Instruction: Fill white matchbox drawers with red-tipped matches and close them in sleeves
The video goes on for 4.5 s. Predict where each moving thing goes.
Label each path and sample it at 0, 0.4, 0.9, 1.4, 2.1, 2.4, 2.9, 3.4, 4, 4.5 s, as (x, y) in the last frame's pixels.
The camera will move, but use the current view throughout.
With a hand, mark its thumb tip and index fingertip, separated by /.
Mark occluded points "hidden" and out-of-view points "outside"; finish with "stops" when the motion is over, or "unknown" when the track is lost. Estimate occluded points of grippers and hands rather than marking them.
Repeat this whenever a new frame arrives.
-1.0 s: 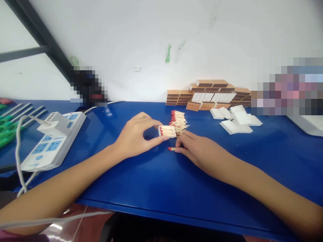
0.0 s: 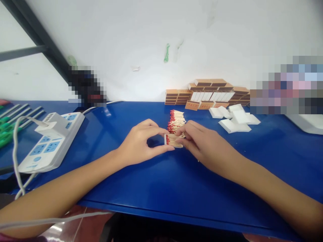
white matchbox drawer: (173, 141) (177, 140) (172, 133) (172, 135) (172, 135) (172, 135) (174, 140) (177, 144) (172, 135) (172, 136)
pair of red-tipped matches: hidden (200, 154) (200, 154) (195, 152) (209, 148) (209, 149) (192, 139) (179, 143) hidden hidden
left hand: (173, 148)/(170, 134) (174, 147)/(171, 133) (170, 141)/(167, 128) (171, 142)/(168, 130) (170, 143)/(167, 131) (170, 143)/(167, 131) (173, 148)/(170, 134) (178, 153)/(173, 137) (171, 142)/(167, 130) (172, 143)/(167, 131)
right hand: (181, 137)/(180, 138) (187, 135)/(190, 137) (203, 144)/(199, 146) (194, 149)/(197, 153) (207, 140)/(204, 140) (209, 144)/(209, 146) (195, 140)/(199, 143) (182, 145)/(184, 145) (196, 137)/(192, 139) (193, 139)/(197, 141)

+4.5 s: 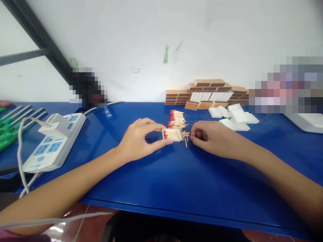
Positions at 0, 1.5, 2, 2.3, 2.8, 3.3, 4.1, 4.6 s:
white matchbox drawer: (172, 135) (170, 133) (169, 133) (168, 133) (169, 131) (169, 133) (166, 128) (167, 131)
left hand: (171, 142)/(167, 130) (170, 140)/(166, 129) (169, 139)/(164, 127) (168, 140)/(163, 127) (168, 139)/(163, 127) (168, 141)/(165, 129) (166, 134)/(162, 124) (166, 136)/(162, 126)

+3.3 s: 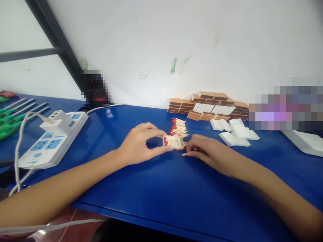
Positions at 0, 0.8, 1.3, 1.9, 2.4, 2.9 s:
white matchbox drawer: (172, 142) (170, 136) (170, 139) (176, 148) (177, 150) (178, 150)
red-tipped match: hidden hidden (185, 151) (178, 148) stops
left hand: (171, 150)/(168, 137) (169, 143)/(165, 132) (168, 144)/(165, 133) (175, 158)/(171, 142) stops
right hand: (187, 151)/(191, 156) (190, 145)/(188, 145) (188, 149)/(190, 152) (189, 150)/(189, 155) (191, 149)/(189, 152) (187, 147)/(184, 148)

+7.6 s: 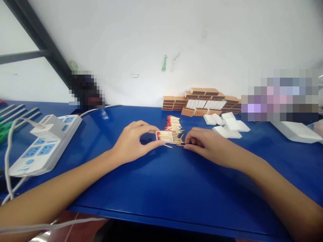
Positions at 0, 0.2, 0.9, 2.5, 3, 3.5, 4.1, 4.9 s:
white matchbox drawer: (165, 136) (165, 138) (162, 130) (166, 135) (164, 134) (167, 140) (163, 135) (168, 141)
left hand: (163, 143)/(160, 133) (164, 145)/(161, 134) (161, 136)/(156, 127) (164, 141)/(160, 132) (164, 140)/(159, 131) (166, 149)/(161, 136) (162, 142)/(158, 131) (167, 151)/(163, 137)
right hand: (186, 144)/(189, 147) (185, 145)/(190, 150) (170, 148)/(172, 149) unknown

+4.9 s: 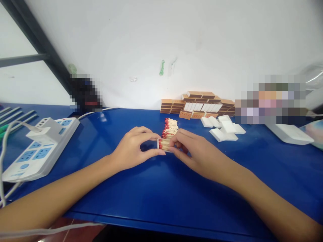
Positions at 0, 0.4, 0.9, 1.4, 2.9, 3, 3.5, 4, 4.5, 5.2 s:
left hand: (165, 154)/(161, 141) (164, 154)/(160, 140) (164, 152)/(160, 140) (163, 149)/(159, 137) stops
right hand: (174, 148)/(173, 151) (173, 150)/(173, 153) (171, 151)/(163, 151) (174, 148)/(161, 143) (173, 147)/(162, 142) (172, 147)/(162, 141) (172, 148)/(162, 144) (172, 148)/(163, 146) (172, 148)/(163, 146) (174, 145)/(164, 143)

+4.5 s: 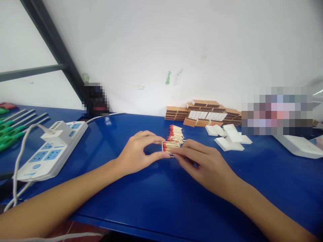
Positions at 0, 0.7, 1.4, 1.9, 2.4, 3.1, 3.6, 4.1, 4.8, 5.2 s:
white matchbox drawer: (171, 147) (171, 147) (170, 145) (170, 145) (170, 145) (169, 145) (169, 144) (170, 143) (173, 157) (175, 152)
brown matchbox sleeve: (232, 111) (232, 111) (232, 111) (232, 111) (232, 111) (232, 111) (237, 108) (187, 144) (175, 157) (181, 151)
left hand: (169, 156)/(166, 143) (169, 155)/(166, 142) (168, 154)/(165, 141) (168, 154)/(165, 141) (168, 154)/(165, 141) (168, 154)/(164, 141) (167, 153)/(164, 139) (167, 152)/(165, 138) (172, 177)/(171, 149) (176, 168)/(172, 147)
right hand: (179, 155)/(169, 152) (181, 152)/(171, 150) (187, 139)/(182, 135) (182, 149)/(175, 148) (183, 148)/(175, 146) (230, 110)/(238, 112) (232, 116)/(242, 113) (191, 153)/(192, 142) (179, 167)/(179, 152) (180, 162)/(178, 143)

